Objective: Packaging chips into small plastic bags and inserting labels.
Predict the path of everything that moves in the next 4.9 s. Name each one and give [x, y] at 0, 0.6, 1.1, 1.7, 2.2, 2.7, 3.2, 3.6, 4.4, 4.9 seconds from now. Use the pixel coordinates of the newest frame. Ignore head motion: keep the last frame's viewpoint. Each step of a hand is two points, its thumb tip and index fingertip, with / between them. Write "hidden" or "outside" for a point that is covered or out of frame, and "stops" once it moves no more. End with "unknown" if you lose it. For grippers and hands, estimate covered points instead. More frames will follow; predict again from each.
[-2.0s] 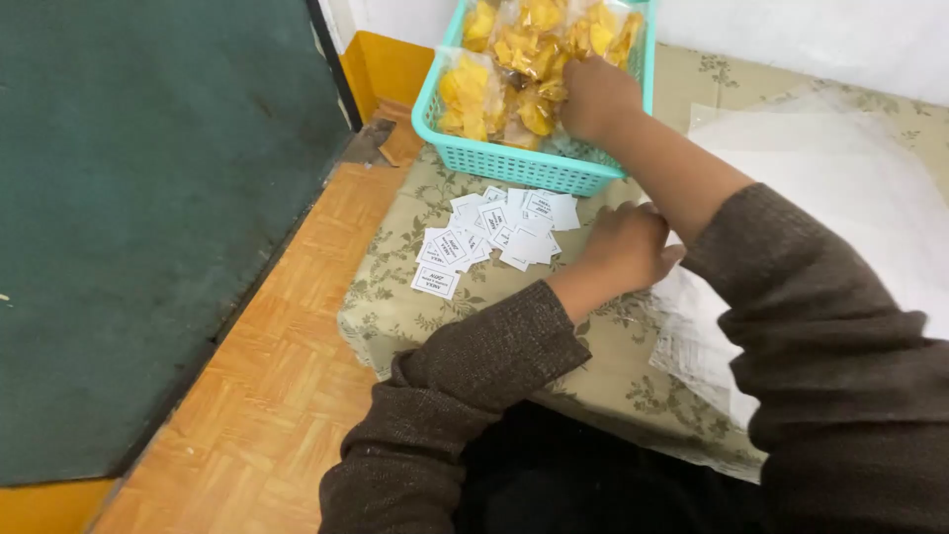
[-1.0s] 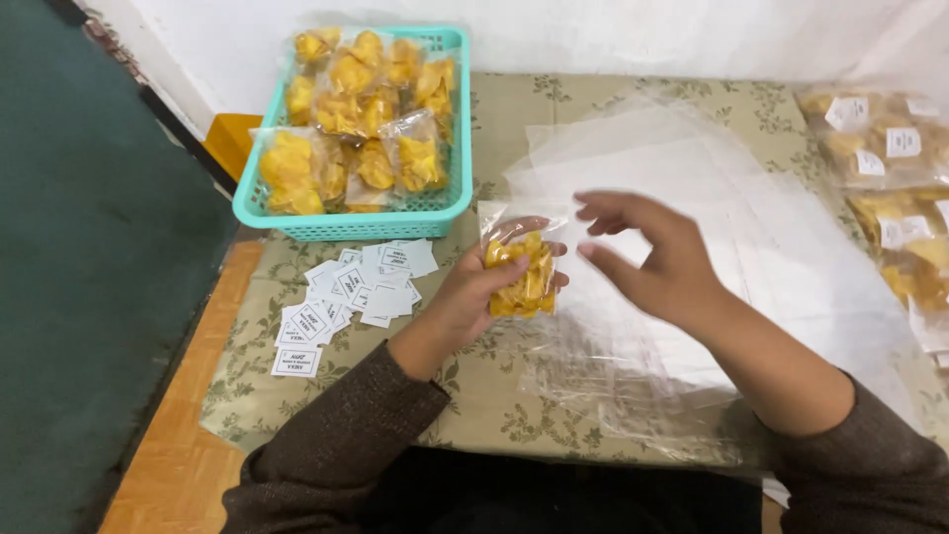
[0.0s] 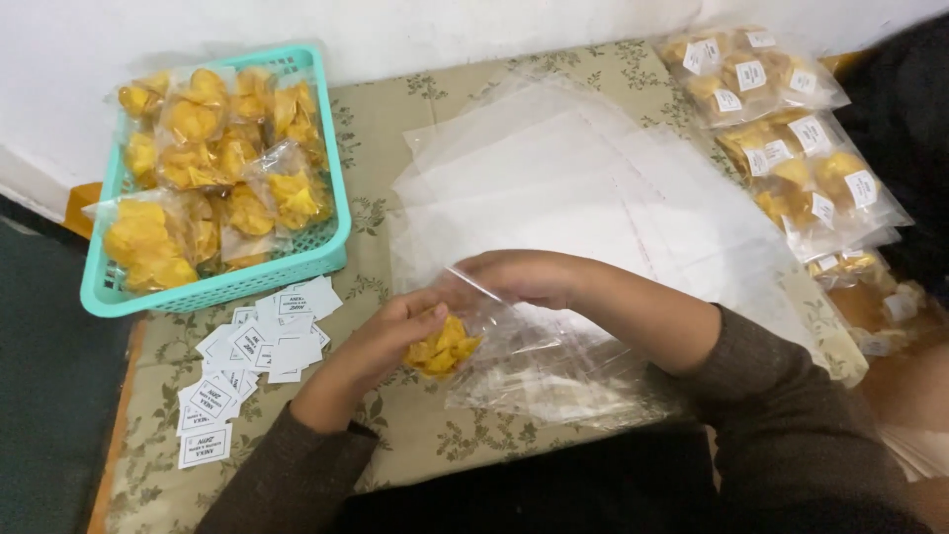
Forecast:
small clear bag of yellow chips: [443, 340] [435, 336] [440, 317] [437, 314] [442, 322] [438, 323] [434, 315] [446, 409] [435, 425] [436, 420]
white printed paper label: [322, 297] [322, 297] [322, 297] [322, 297] [322, 297] [322, 297] [322, 297] [322, 297] [343, 316] [342, 293]
left hand: [447, 312]/[464, 308] [443, 298]/[460, 314] [450, 307]/[457, 296] [445, 303]/[449, 303] [450, 315]/[466, 302] [452, 315]/[463, 304] [442, 307]/[455, 297] [443, 423]/[490, 391] [443, 434]/[477, 422] [443, 433]/[478, 418]
right hand: [448, 296]/[433, 298] [486, 227]/[482, 219] [524, 183]/[523, 176] [528, 164]/[517, 162] [539, 204]/[534, 217] [544, 220]/[517, 235] [538, 177]/[523, 190] [396, 288]/[393, 284] [337, 343]/[333, 310] [344, 295]/[336, 292]

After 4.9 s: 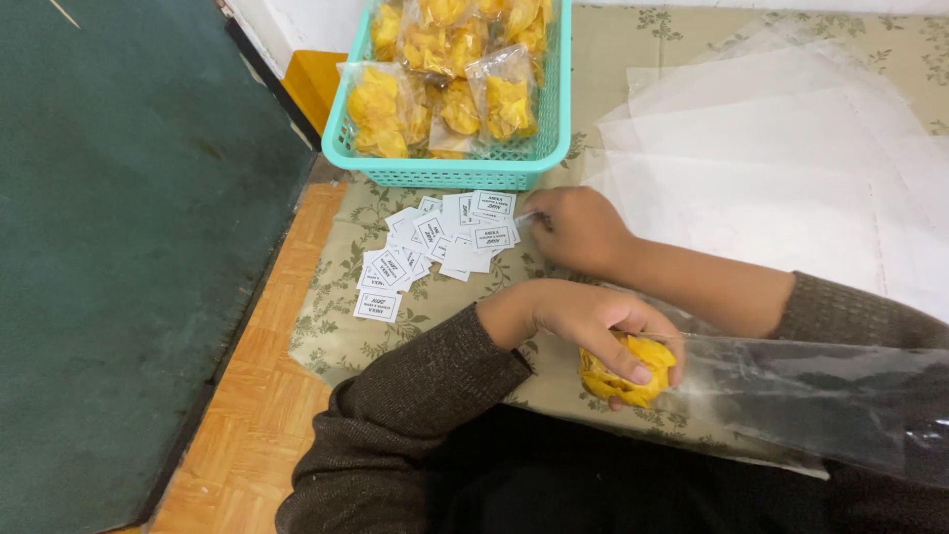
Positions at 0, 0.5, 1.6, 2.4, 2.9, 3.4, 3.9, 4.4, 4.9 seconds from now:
small clear bag of yellow chips: [632, 369] [641, 280] [638, 260] [638, 237] [643, 239] [634, 227] [629, 220] [630, 217] [641, 224]
white printed paper label: [525, 218] [879, 92] [732, 198] [660, 206] [670, 205] [668, 191] [670, 185] [661, 186] [650, 189]
left hand: [643, 384]/[675, 385] [660, 274]/[675, 264] [658, 260]/[663, 247] [656, 256]/[654, 209] [662, 257]/[654, 214] [663, 250]/[643, 203] [635, 214]/[619, 190] [644, 223]/[622, 186] [639, 208]/[642, 193]
right hand: [530, 219]/[522, 214] [881, 97]/[884, 86] [774, 192]/[756, 189] [769, 142]/[748, 125] [685, 187]/[682, 189] [683, 192]/[679, 199] [684, 192]/[680, 198] [663, 200]/[668, 204] [678, 188]/[669, 205]

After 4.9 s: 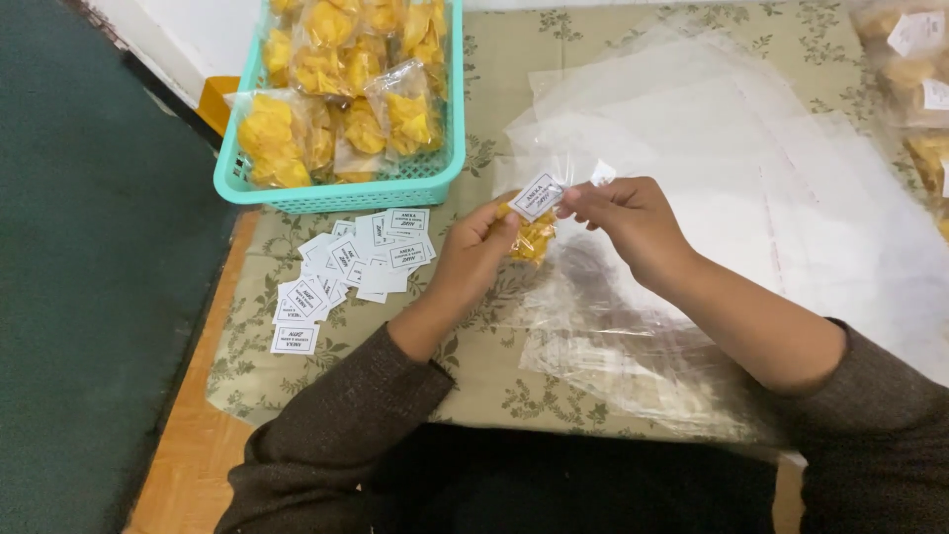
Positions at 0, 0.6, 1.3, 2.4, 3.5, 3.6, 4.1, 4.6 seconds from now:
small clear bag of yellow chips: [532, 231] [546, 222] [533, 253] [539, 234] [884, 91] [904, 81] [818, 200] [759, 205]
white printed paper label: [537, 196] [556, 182] [543, 249] [575, 227] [901, 103] [929, 92] [834, 143] [752, 188]
large clear plastic bag: [649, 304] [649, 304] [649, 304] [649, 304] [701, 282] [703, 280] [715, 275] [719, 271]
left hand: [522, 217]/[532, 200] [533, 227]/[523, 187] [530, 230]/[532, 219] [544, 253]/[537, 200] [796, 222]/[768, 225] [790, 200]/[757, 205] [783, 180]/[746, 183] [780, 202]/[741, 190]
right hand: [561, 193]/[559, 209] [627, 132]/[614, 141] [595, 176]/[602, 133] [585, 228]/[572, 187] [910, 125]/[910, 117] [942, 121]/outside [824, 162]/[797, 163] [761, 185]/[742, 176]

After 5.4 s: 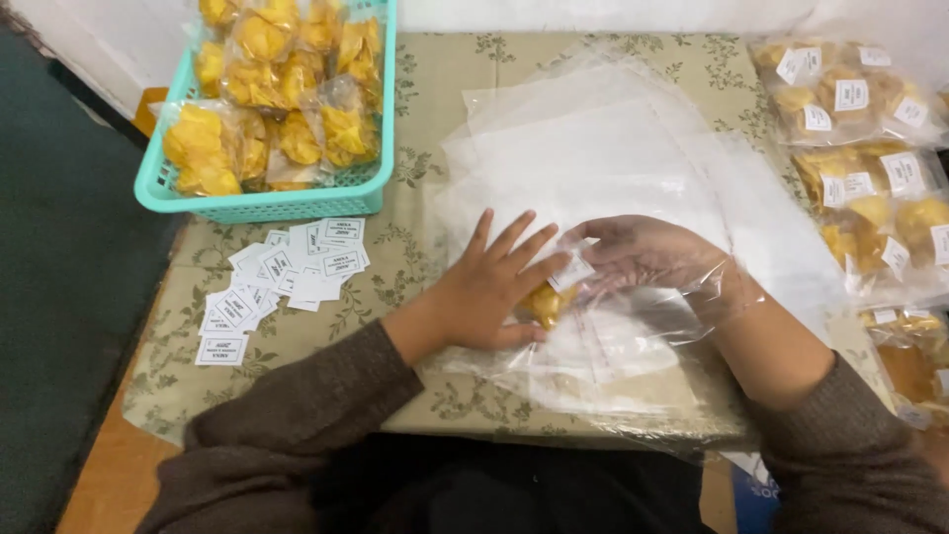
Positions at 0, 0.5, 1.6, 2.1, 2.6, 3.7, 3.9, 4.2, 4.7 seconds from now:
small clear bag of yellow chips: [549, 295] [447, 211] [447, 211] [447, 211] [447, 211] [447, 211] [447, 211] hidden hidden
small clear bag of yellow chips: [344, 129] [344, 129] [344, 129] [344, 129] [344, 129] [516, 170] [511, 208] [488, 202] [491, 210]
white printed paper label: [571, 268] [534, 249] hidden hidden hidden hidden hidden hidden hidden
large clear plastic bag: [611, 289] [595, 278] [585, 279] [592, 275] [566, 292] stops
left hand: [548, 345]/[570, 260] [539, 301]/[543, 228] [537, 303]/[525, 219] [526, 288]/[522, 220] [517, 280]/[522, 222] [458, 208]/[489, 186] [486, 222]/[501, 194] [472, 213]/[460, 186] [468, 212]/[468, 180]
right hand: [583, 251]/[559, 245] [578, 243]/[578, 239] [546, 267]/[528, 243] [629, 255]/[587, 230] [693, 23]/[653, 35] [500, 214]/[510, 97] [509, 254]/[509, 131] [528, 208]/[545, 91] [543, 169]/[535, 168]

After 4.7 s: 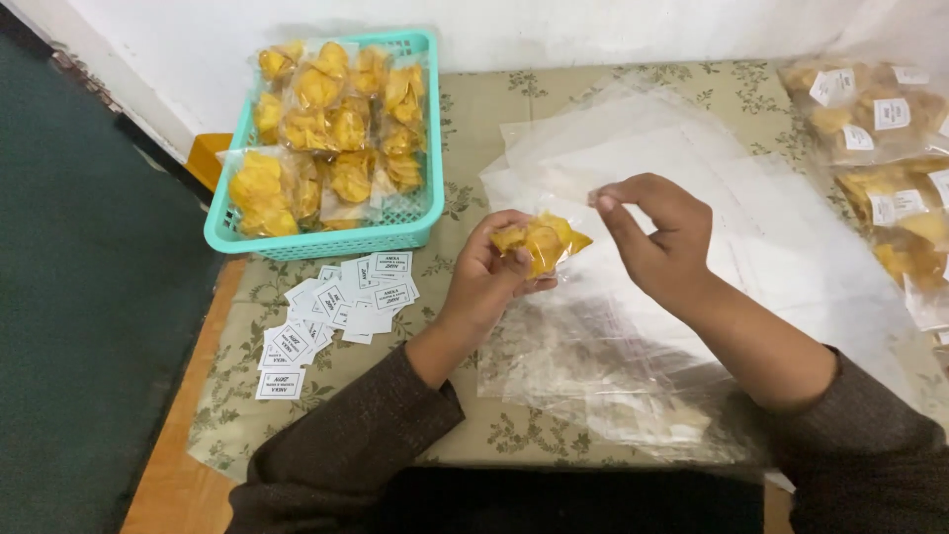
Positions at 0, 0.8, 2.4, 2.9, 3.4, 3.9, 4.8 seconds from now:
small clear bag of yellow chips: [541, 242] [558, 252] [538, 265] [535, 253] [541, 252] [537, 258] [527, 273]
white printed paper label: [391, 297] [391, 297] [391, 297] [399, 293] [408, 288] [420, 283] [579, 196]
left hand: [522, 245]/[518, 214] [544, 279]/[534, 208] [540, 285]/[520, 242] [530, 284]/[509, 252] [521, 276]/[495, 245] [542, 272]/[514, 237] [548, 297]/[548, 244]
right hand: [598, 201]/[591, 201] [723, 116]/[714, 120] [729, 142]/[716, 161] [399, 294]/[407, 289] [413, 289]/[422, 287] [441, 270]/[429, 268] [573, 210]/[571, 205]

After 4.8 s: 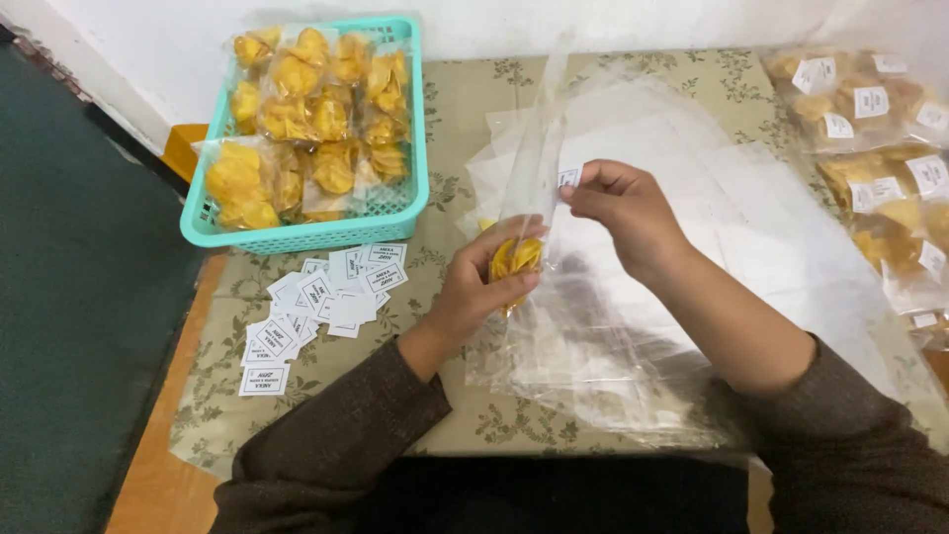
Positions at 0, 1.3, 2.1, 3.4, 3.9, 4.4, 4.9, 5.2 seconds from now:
small clear bag of yellow chips: [517, 258] [514, 247] [504, 239] [499, 216] [495, 215] [492, 213] [495, 220] [494, 224]
white printed paper label: [569, 179] [681, 116] [563, 185] [577, 199] [550, 192] [548, 195] [553, 207] [544, 216]
left hand: [539, 281]/[538, 229] [527, 262]/[512, 218] [516, 254]/[498, 213] [503, 229]/[476, 198] [502, 225]/[475, 200] [506, 223]/[479, 195] [512, 231]/[485, 202] [512, 231]/[488, 204]
right hand: [563, 194]/[561, 189] [854, 50]/[720, 116] [651, 187]/[600, 187] [608, 202]/[586, 185] [585, 206]/[570, 179] [575, 203]/[569, 190] [561, 210]/[562, 194] [557, 215]/[559, 211]

